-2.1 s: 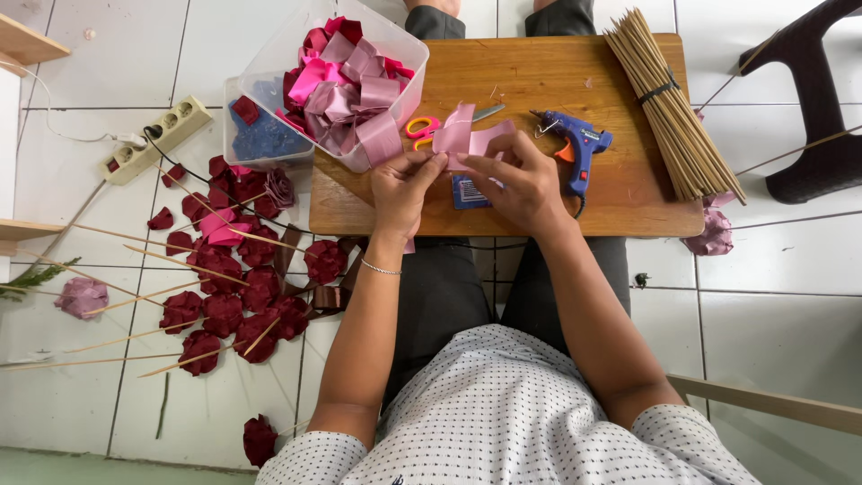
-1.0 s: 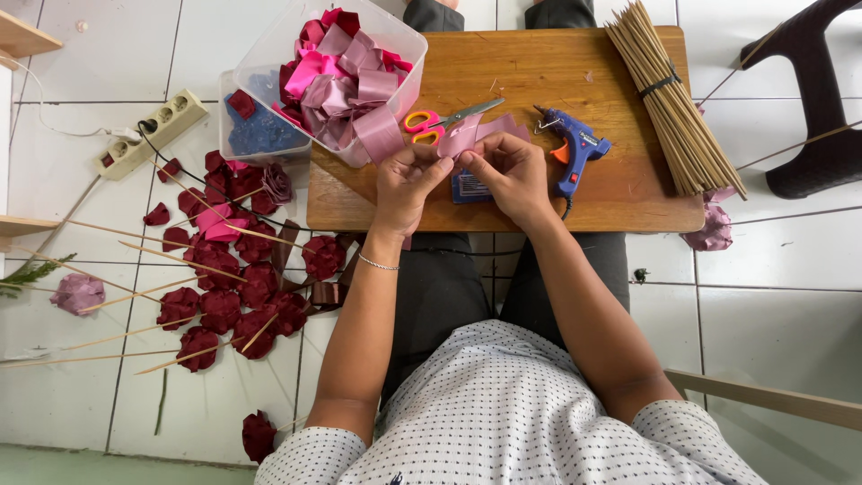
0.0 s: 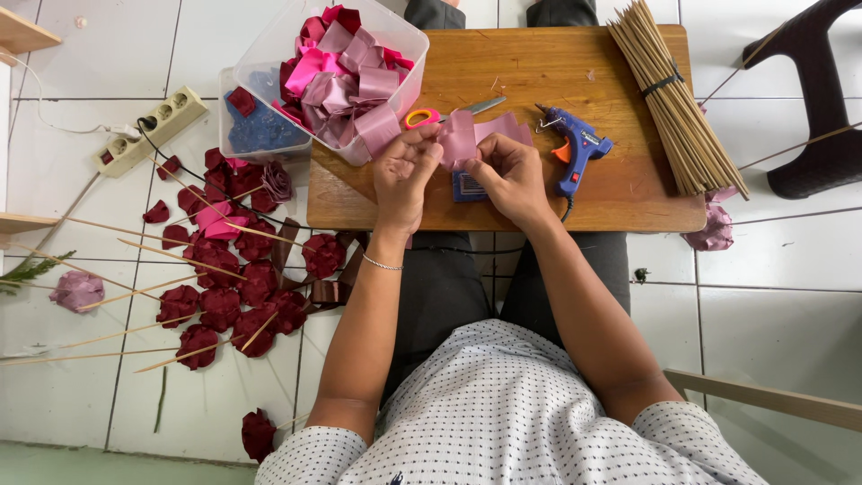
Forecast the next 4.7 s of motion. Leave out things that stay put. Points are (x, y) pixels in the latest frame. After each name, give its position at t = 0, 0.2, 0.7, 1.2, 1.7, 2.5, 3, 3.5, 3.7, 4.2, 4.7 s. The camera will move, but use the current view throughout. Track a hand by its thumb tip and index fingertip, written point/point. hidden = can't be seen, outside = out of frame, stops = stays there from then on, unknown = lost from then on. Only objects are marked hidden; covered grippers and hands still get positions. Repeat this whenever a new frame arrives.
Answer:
pink satin ribbon piece: (458, 139) (453, 151) (469, 148) (475, 139) (476, 141) (468, 152) (468, 155) (465, 146) (462, 148) (392, 91) hidden
left hand: (441, 143)/(434, 125) (438, 144)/(429, 123) (457, 156)/(443, 134) (454, 158)/(443, 134) (457, 155)/(440, 127) (452, 157)/(432, 126) (429, 141)/(408, 120) (456, 158)/(432, 137) (449, 155)/(443, 138) (383, 116)/(362, 118) (440, 149)/(447, 142)
right hand: (464, 160)/(471, 163) (464, 170)/(468, 171) (488, 144)/(486, 144) (462, 149)/(473, 160) (460, 156)/(470, 167) (455, 160)/(465, 168) (459, 166)/(474, 173) (496, 150)/(490, 122) (485, 145)/(482, 136) (497, 143)/(501, 129) (480, 145)/(482, 145)

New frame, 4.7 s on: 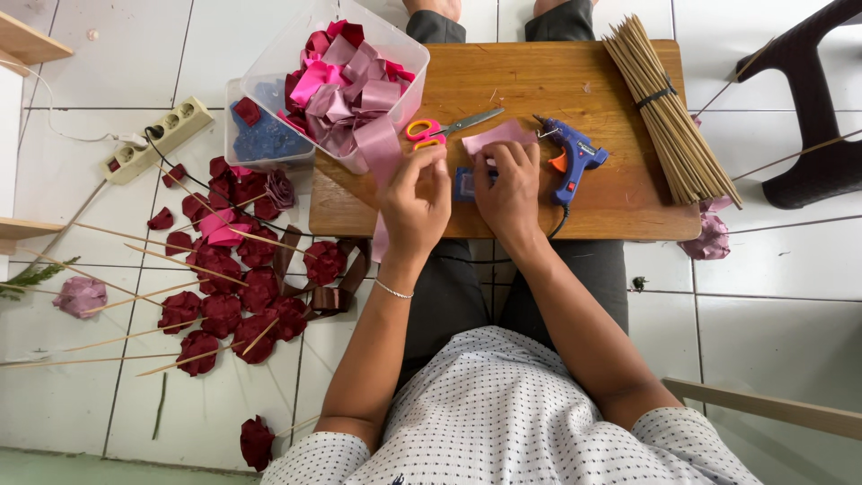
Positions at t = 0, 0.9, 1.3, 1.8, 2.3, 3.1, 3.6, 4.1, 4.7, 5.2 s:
pink satin ribbon piece: (496, 137) (453, 155) (438, 143) (430, 165) (437, 152) (435, 153) (433, 154) (450, 170) stops
blue hot glue gun: (574, 148) (574, 148) (570, 144) (577, 114) (535, 157) (520, 163) (514, 162) (536, 152) (522, 156) (580, 132)
left hand: (441, 158)/(448, 152) (460, 159)/(455, 151) (450, 149)/(450, 158) (452, 157)/(441, 136) (450, 155)/(442, 145) (431, 146)/(433, 146) (428, 147)/(428, 144) (441, 153)/(440, 141) (450, 155)/(449, 142) (448, 157)/(439, 146)
right hand: (480, 155)/(482, 155) (487, 151)/(477, 153) (561, 176)/(587, 161) (557, 150)/(606, 141) (523, 170)/(528, 181) (514, 174)/(525, 183) (511, 175)/(524, 180) (535, 164)/(532, 193) (520, 167)/(533, 178) (567, 146)/(565, 167)

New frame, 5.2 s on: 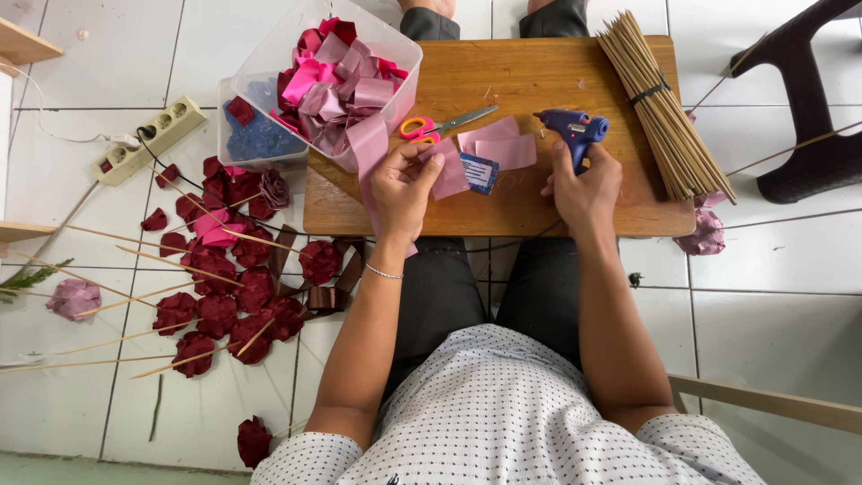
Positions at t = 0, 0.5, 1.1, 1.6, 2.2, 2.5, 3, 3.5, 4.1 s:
pink satin ribbon piece: (446, 168) (448, 153) (448, 149) (453, 151) (450, 157) (443, 156) (439, 154) (454, 155) (455, 159)
left hand: (442, 154)/(432, 142) (433, 151)/(419, 154) (433, 148)/(415, 147) (448, 154)/(441, 152) (439, 157)/(435, 165) (435, 157)/(428, 166) (439, 150)/(432, 157) (455, 159)/(446, 166) (431, 153)/(413, 145)
right hand: (561, 141)/(559, 163) (571, 144)/(595, 158) (478, 138)/(478, 135) (479, 146)/(486, 140) (478, 153)/(481, 149) (477, 161)/(468, 158) (475, 164)/(465, 158) (480, 153)/(478, 155) (481, 152)/(479, 160)

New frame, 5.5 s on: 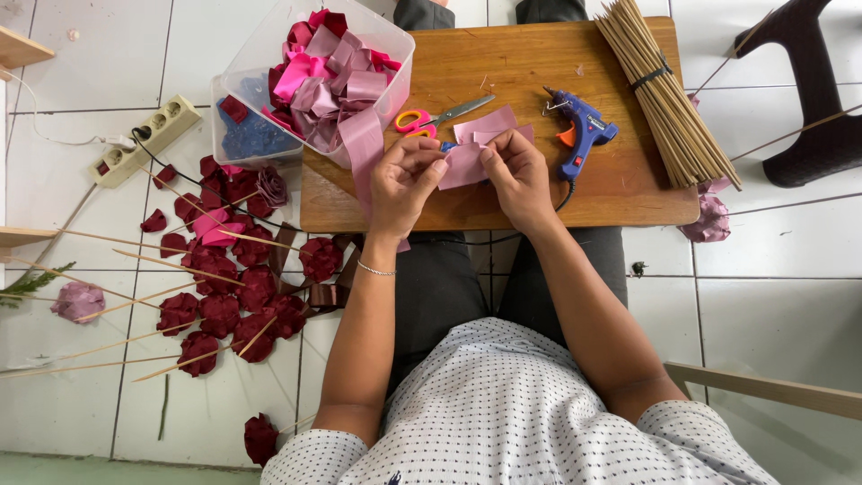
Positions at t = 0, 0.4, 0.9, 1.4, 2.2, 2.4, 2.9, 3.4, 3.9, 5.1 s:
pink satin ribbon piece: (463, 164) (461, 167) (459, 168) (448, 146) (431, 124) (426, 120) (431, 120) (428, 120) (449, 139) (440, 131)
blue hot glue gun: (583, 123) (583, 123) (583, 123) (579, 123) (499, 152) (491, 153) (487, 151) (501, 140) (512, 139) (589, 121)
left hand: (442, 162)/(435, 147) (447, 164)/(435, 148) (446, 165)/(436, 140) (435, 154)/(430, 139) (424, 144)/(416, 136) (422, 142)/(415, 135) (426, 143)/(417, 137) (421, 142)/(414, 134) (438, 152)/(432, 140) (433, 153)/(426, 140)
right hand: (485, 148)/(484, 154) (479, 150)/(482, 154) (477, 147)/(484, 145) (570, 155)/(596, 139) (494, 163)/(504, 159) (489, 165)/(502, 164) (487, 165)/(502, 163) (495, 153)/(507, 153) (505, 154)/(520, 161) (593, 131)/(591, 144)

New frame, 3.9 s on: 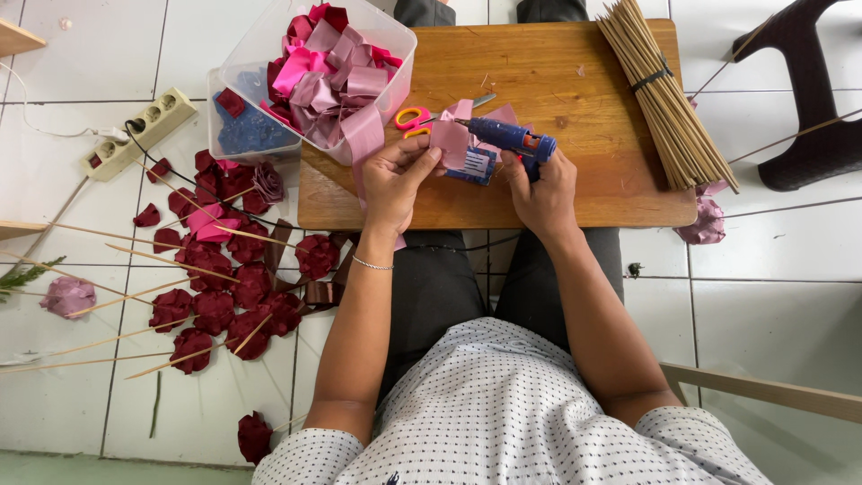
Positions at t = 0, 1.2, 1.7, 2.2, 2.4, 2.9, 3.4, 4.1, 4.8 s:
pink satin ribbon piece: (450, 137) (440, 129) (445, 133) (456, 141) (455, 142) (462, 169) (460, 145) (458, 152) (447, 140)
blue hot glue gun: (513, 139) (590, 122) (576, 127) stops
left hand: (438, 151)/(432, 138) (433, 151)/(426, 138) (436, 149)/(430, 144) (457, 158)/(445, 148) (452, 159)/(443, 152) (452, 170)/(446, 158) (466, 178)/(448, 148) (461, 167)/(445, 146) (452, 158)/(436, 139)
right hand: (506, 153)/(520, 161) (594, 132)/(591, 145) (525, 136)/(536, 131) (465, 163)/(463, 166) (465, 159)/(469, 158) (463, 168)/(471, 138) (466, 163)/(476, 166) (463, 168)/(474, 172) (476, 155)/(478, 139)

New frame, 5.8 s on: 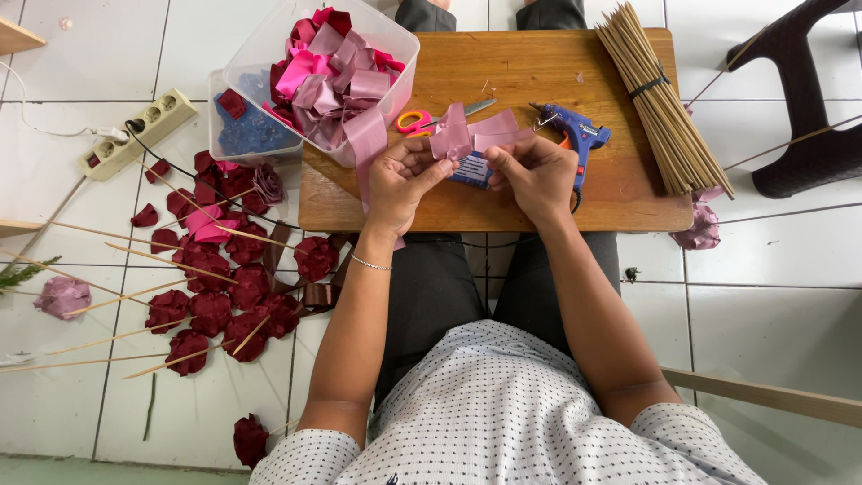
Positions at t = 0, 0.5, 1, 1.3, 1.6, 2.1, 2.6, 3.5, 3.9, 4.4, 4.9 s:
pink satin ribbon piece: (451, 135) (466, 143) (466, 163) (473, 157) (478, 154) (487, 146) (483, 150) (476, 165) (478, 156) (468, 157) (421, 119)
left hand: (450, 162)/(440, 141) (463, 173)/(454, 149) (451, 160)/(441, 140) (459, 170)/(446, 143) (462, 167)/(454, 148) (467, 172)/(452, 131) (462, 163)/(450, 140) (448, 152)/(417, 115) (467, 168)/(445, 128) (453, 164)/(454, 152) (403, 136)/(391, 133)
right hand: (491, 147)/(498, 150) (477, 158)/(493, 119) (483, 170)/(507, 127) (480, 159)/(525, 92) (468, 164)/(539, 81) (472, 161)/(523, 89) (467, 165)/(516, 93) (462, 177)/(502, 146) (467, 165)/(507, 140) (483, 152)/(507, 118) (528, 121)/(519, 124)

